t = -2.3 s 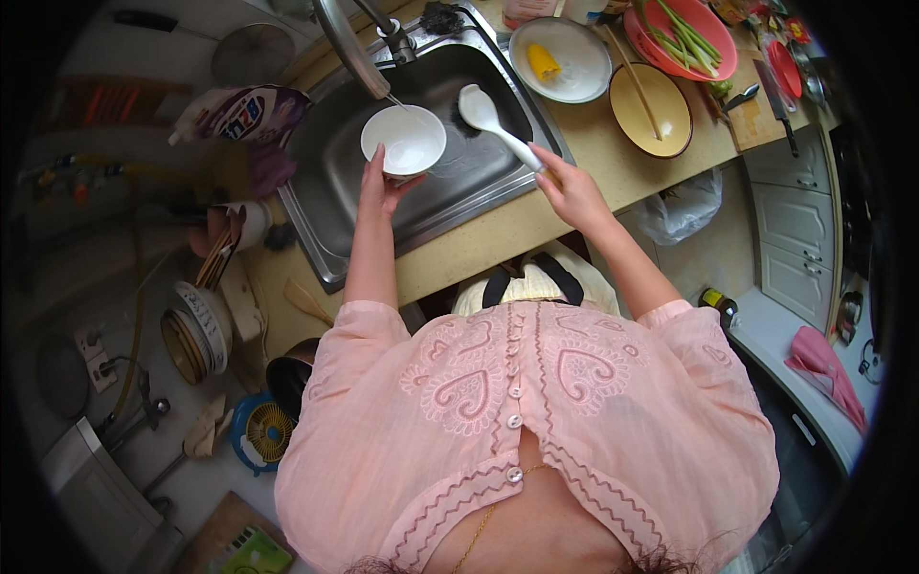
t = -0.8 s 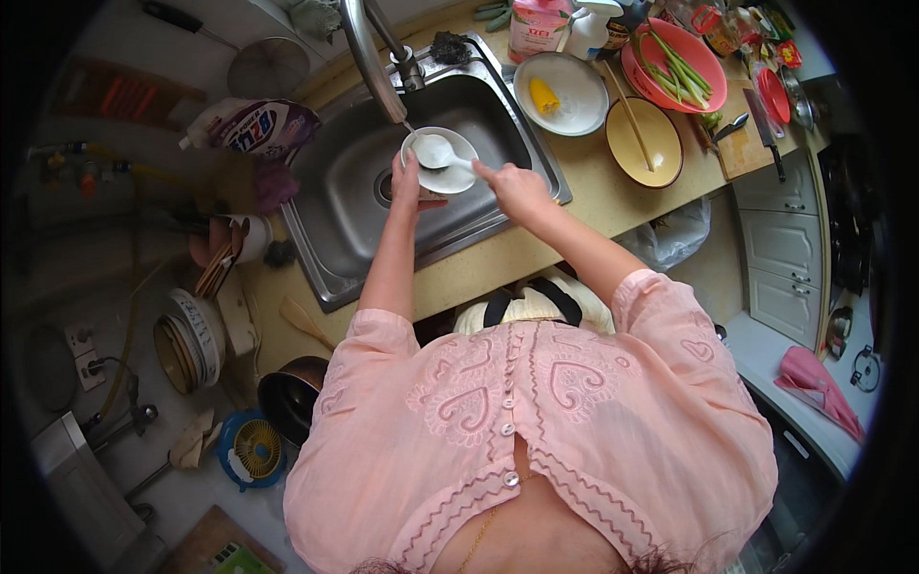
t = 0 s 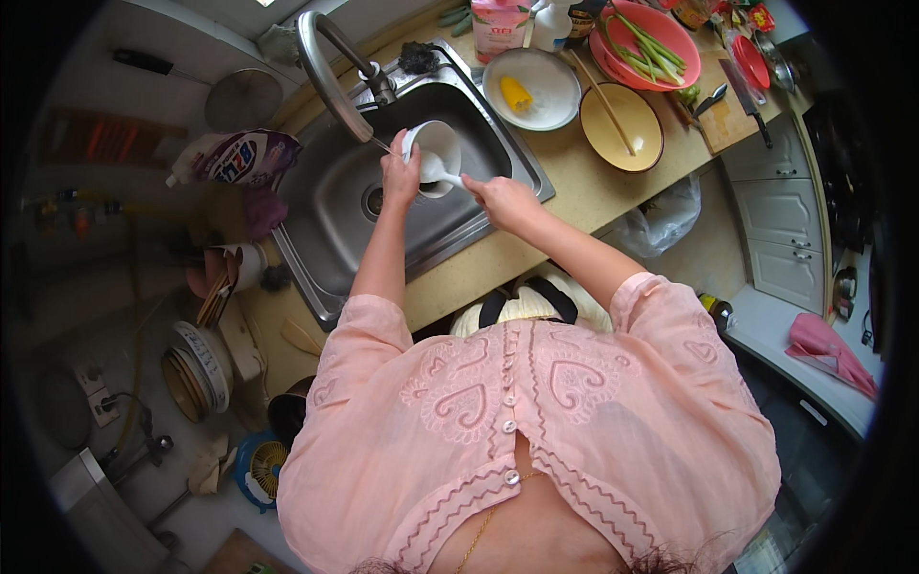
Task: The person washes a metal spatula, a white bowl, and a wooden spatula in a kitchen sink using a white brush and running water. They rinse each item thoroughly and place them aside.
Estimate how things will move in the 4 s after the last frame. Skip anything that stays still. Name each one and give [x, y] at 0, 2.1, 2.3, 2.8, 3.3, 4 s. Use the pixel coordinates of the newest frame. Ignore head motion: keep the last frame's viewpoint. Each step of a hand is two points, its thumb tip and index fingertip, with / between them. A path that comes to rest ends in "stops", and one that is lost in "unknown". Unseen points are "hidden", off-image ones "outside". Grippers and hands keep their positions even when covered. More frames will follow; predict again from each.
white ceramic bowl: [434, 156] [392, 175] [396, 182] [394, 177] [400, 165] [439, 149]
white dish brush with wooden handle: [459, 181] [469, 165] [468, 164] [471, 178] [487, 163] [469, 182]
left hand: [419, 147]/[406, 129] [389, 198]/[382, 161] [391, 200]/[379, 168] [377, 192]/[360, 165] [380, 183]/[359, 159] [420, 137]/[403, 122]
right hand: [489, 197]/[472, 180] [498, 185]/[485, 167] [488, 177]/[475, 162] [487, 186]/[475, 175] [506, 176]/[493, 159] [475, 199]/[464, 179]

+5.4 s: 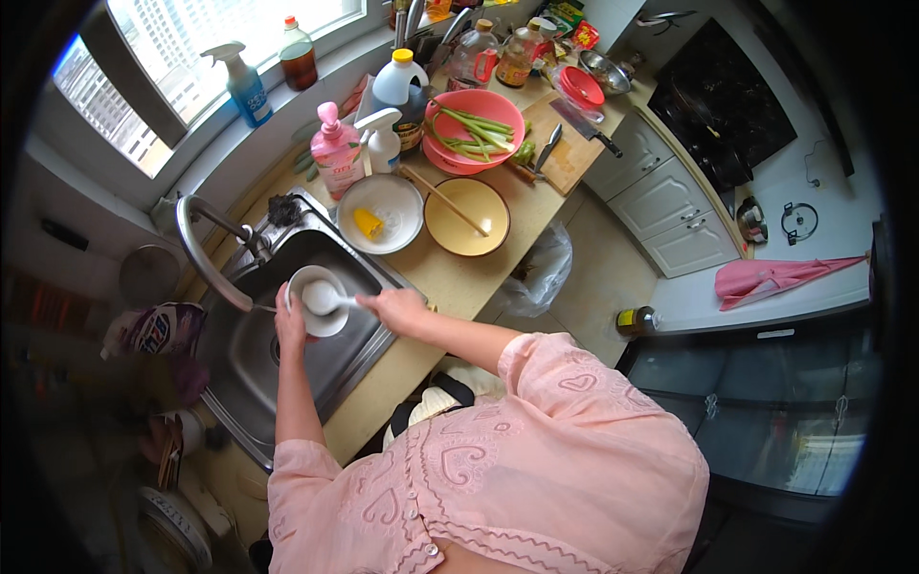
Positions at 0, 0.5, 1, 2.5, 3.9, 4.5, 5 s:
white ceramic bowl: [317, 301] [310, 307] [321, 304] [320, 299] [296, 290] [299, 316] [298, 312]
white dish brush with wooden handle: [353, 301] [347, 320] [345, 307] [345, 319] [384, 306] [340, 300] [333, 286]
left hand: [294, 293]/[286, 282] [284, 307]/[299, 309] [301, 296]/[288, 284] [291, 299]/[288, 296] [284, 306]/[281, 295] [298, 342]/[294, 328] [321, 333]/[319, 328]
right hand: [376, 311]/[357, 303] [374, 314]/[345, 309] [371, 318]/[353, 305] [371, 325]/[350, 311] [402, 324]/[404, 315] [323, 317]/[335, 320] [313, 296]/[332, 306]

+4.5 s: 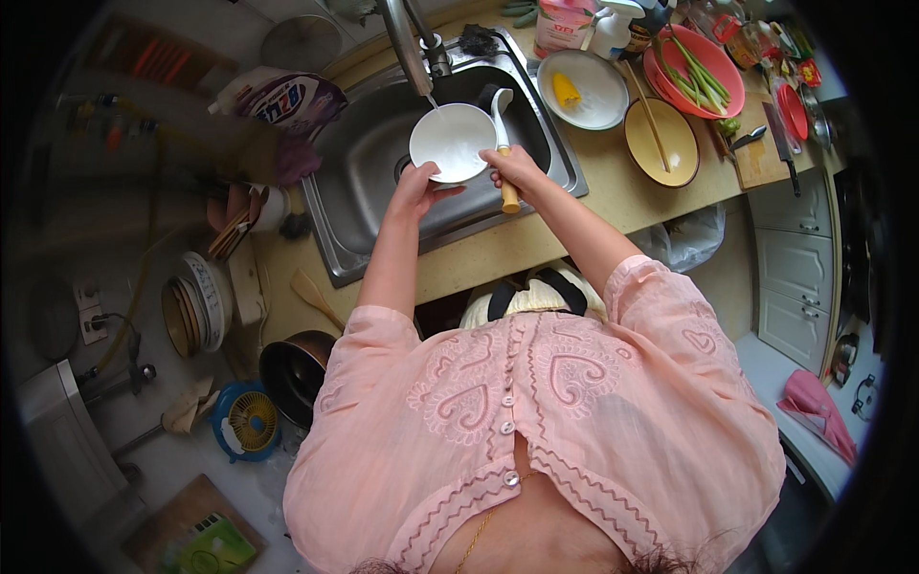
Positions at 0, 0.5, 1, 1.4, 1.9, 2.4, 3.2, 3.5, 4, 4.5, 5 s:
white ceramic bowl: [452, 142] [454, 137] [475, 136] [459, 132] [464, 150] [458, 141] [455, 117] [447, 128] [443, 141] [430, 142] [421, 137]
white dish brush with wooden handle: [504, 146] [504, 129] [518, 129] [516, 130] [496, 137] [524, 145] [514, 170] [518, 168] [592, 200] [574, 185] [574, 185]
left hand: [439, 165]/[438, 152] [467, 168]/[467, 162] [467, 126]/[469, 123] [444, 118]/[448, 122] [435, 123]/[445, 129] [416, 122]/[435, 122] [448, 117]/[449, 107] [429, 131]/[428, 122] [403, 143]/[419, 134] [400, 143]/[411, 135] [388, 145]/[399, 138]
right hand: [479, 153]/[488, 163] [480, 128]/[492, 148] [523, 157]/[529, 149] [519, 153]/[526, 148] [509, 160]/[515, 153] [524, 162]/[528, 167] [524, 199]/[530, 189] [532, 199]/[539, 188] [604, 215]/[609, 195] [427, 115]/[439, 95] [434, 153]/[438, 122]

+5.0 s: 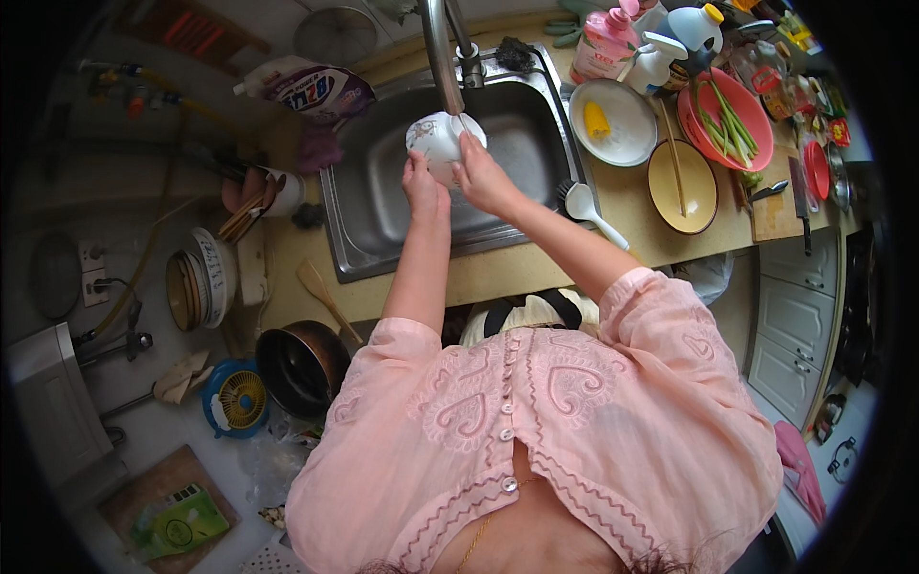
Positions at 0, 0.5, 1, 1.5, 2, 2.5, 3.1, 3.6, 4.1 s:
white ceramic bowl: [445, 146] [459, 141] [444, 154] [457, 144] [471, 147] [498, 149] [481, 155] [502, 155] [502, 153]
left hand: [411, 149]/[422, 143] [427, 135]/[441, 129] [408, 154]/[421, 145] [431, 140]/[442, 141] [492, 184]/[496, 166] [498, 188]/[498, 179] [483, 178]/[456, 157] [489, 178]/[466, 159] [492, 170]/[473, 158]
right hand: [455, 165]/[464, 134] [467, 112]/[475, 95] [449, 135]/[450, 113] [459, 123]/[478, 112] [495, 161]/[498, 127] [521, 160]/[517, 134] [511, 135]/[502, 120] [486, 157]/[493, 160] [499, 168]/[495, 165]

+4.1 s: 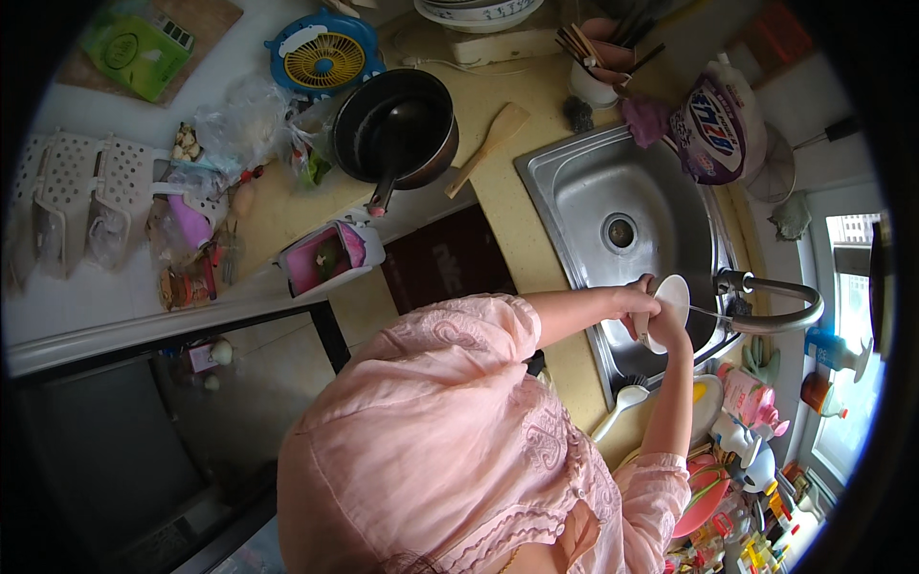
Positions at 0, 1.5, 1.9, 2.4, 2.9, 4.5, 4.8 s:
white ceramic bowl: [663, 314] [683, 339] [701, 336] [693, 326] [689, 320] [677, 305] [655, 268]
left hand: [657, 316]/[657, 286] [703, 330]/[702, 316] [694, 330]/[705, 305] [689, 268]/[689, 285] [688, 265]/[688, 281] [674, 259]/[645, 262] [604, 228]/[625, 199]
right hand: [646, 308]/[646, 302] [665, 336]/[669, 325] [687, 341]/[693, 331] [692, 351]/[697, 336] [688, 349]/[692, 333] [629, 308]/[633, 299] [603, 279]/[612, 262]

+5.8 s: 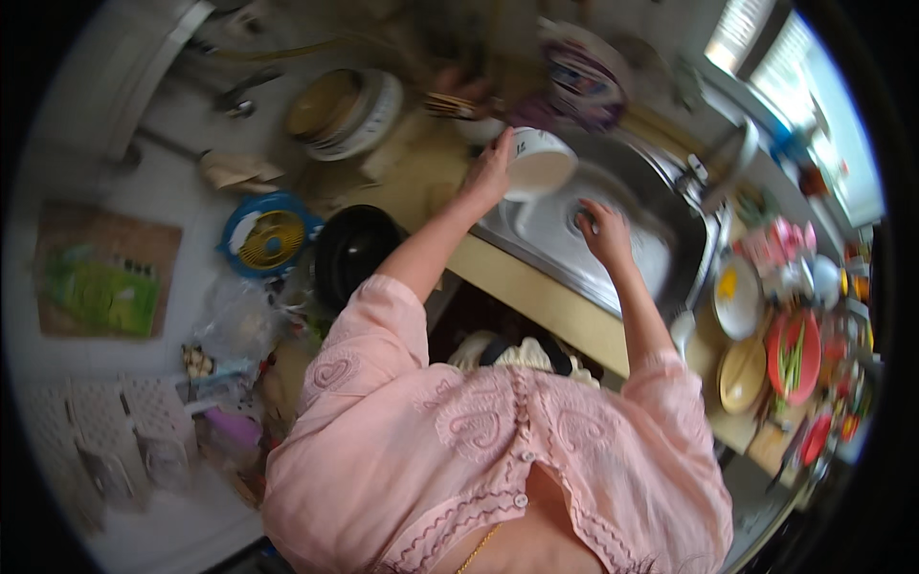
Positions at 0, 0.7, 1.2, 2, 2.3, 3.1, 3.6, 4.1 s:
white ceramic bowl: [534, 164] [327, 98] [326, 96] [322, 98] [313, 100] stops
wooden spatula: [449, 225] [437, 227] [441, 222] [551, 227] [639, 248] [670, 270] stops
left hand: [501, 165]/[508, 130] [312, 117]/[324, 115] [309, 107]/[319, 106] [351, 92]/[350, 98] [581, 182]/[581, 181] [651, 222]/[651, 216] [652, 224]/[652, 220] [654, 232]/[658, 226]
right hand: [588, 215]/[586, 203] [448, 257]/[445, 244] [464, 256]/[466, 249] [562, 261]/[558, 267] [626, 278]/[620, 280] [651, 297]/[642, 301] [649, 301]/[639, 306] [654, 298]/[651, 300]

